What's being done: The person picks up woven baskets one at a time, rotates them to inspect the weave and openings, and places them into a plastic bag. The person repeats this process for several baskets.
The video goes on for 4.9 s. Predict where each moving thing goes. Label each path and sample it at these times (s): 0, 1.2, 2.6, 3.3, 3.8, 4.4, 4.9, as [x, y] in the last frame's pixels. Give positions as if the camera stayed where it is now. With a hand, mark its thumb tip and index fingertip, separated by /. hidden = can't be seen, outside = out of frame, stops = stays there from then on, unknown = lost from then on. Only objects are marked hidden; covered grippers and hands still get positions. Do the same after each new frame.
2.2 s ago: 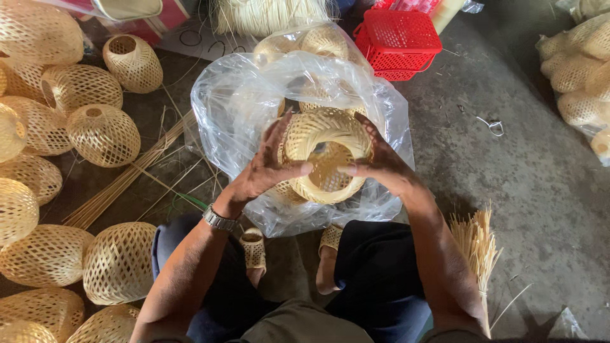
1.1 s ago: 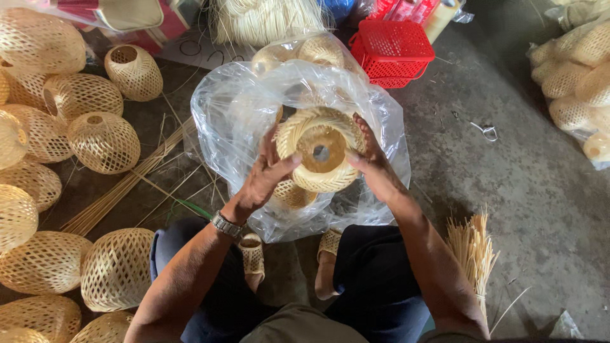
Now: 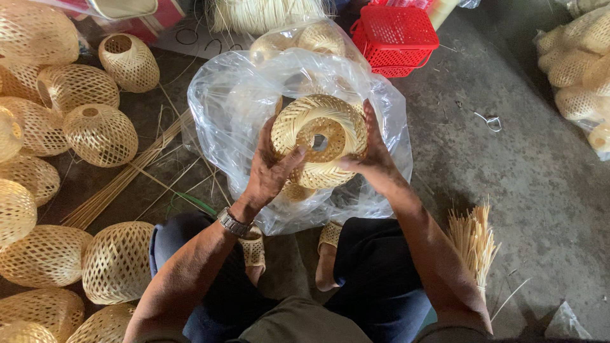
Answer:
small woven bamboo basket: [319, 141] [314, 154] [303, 130] [292, 125] [297, 123] [296, 117] [309, 133]
left hand: [302, 149]/[279, 114] [297, 144]/[284, 120] [250, 125]/[258, 104] [228, 111]/[267, 104] [232, 116]/[245, 93] [235, 122]/[262, 112] [257, 128]/[284, 131]
right hand: [335, 163]/[366, 98] [328, 168]/[344, 111] [354, 140]/[356, 115] [356, 139]/[349, 122] [371, 130]/[350, 120] [351, 140]/[357, 114] [345, 163]/[361, 118]

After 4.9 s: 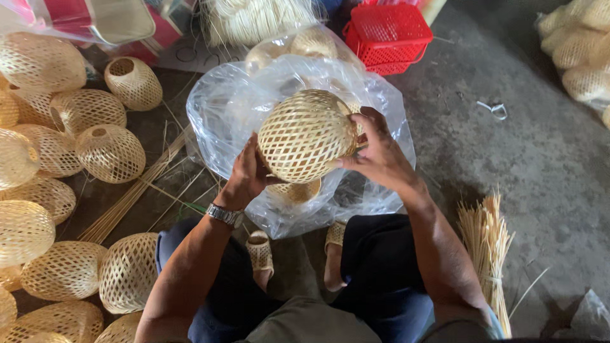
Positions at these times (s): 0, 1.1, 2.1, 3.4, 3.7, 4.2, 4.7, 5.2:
small woven bamboo basket: [305, 136] [346, 149] [343, 158] stops
large woven bamboo basket: [132, 272] [132, 272] [119, 277] [148, 153] [252, 106] [321, 115] [330, 126] [345, 119]
left hand: [252, 135]/[280, 136] [314, 202]/[308, 185] [177, 307]/[161, 292] [60, 196]/[86, 166] [178, 124]/[182, 96] [261, 109]/[247, 83] [263, 103]/[279, 83] [324, 168]/[290, 90]
right hand: [339, 162]/[352, 118] [369, 171]/[364, 167] [358, 171]/[345, 152] [320, 188]/[311, 161] [369, 109]/[338, 93] [387, 95]/[359, 86] [393, 96]/[354, 95] [394, 91]/[368, 81]

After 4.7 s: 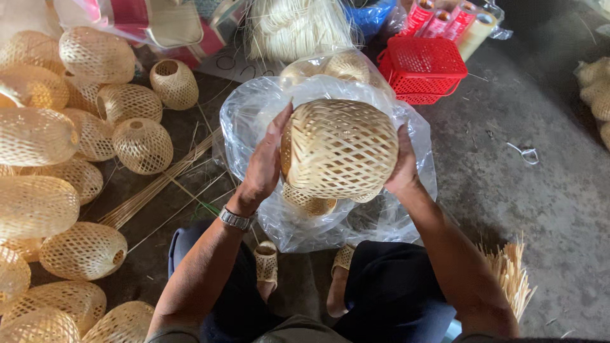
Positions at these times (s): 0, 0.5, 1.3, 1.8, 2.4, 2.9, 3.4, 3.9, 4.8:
large woven bamboo basket: [340, 150] [352, 144] [328, 147] [321, 152] [316, 152] [310, 166] [311, 169] [312, 167] [318, 156]
left hand: [272, 124]/[292, 105] [325, 193]/[299, 114] [270, 136]/[267, 109] [267, 134]/[269, 108] [253, 128]/[277, 114] [253, 127]/[281, 124] [262, 131]/[288, 133] [265, 134]/[292, 135] [262, 123]/[290, 126]
right hand: [405, 127]/[367, 122] [407, 122]/[381, 110] [392, 130]/[373, 113] [389, 134]/[370, 111] [378, 138]/[372, 112] [366, 173]/[349, 134] [348, 176]/[350, 134] [336, 170]/[348, 137] [379, 134]/[354, 132]

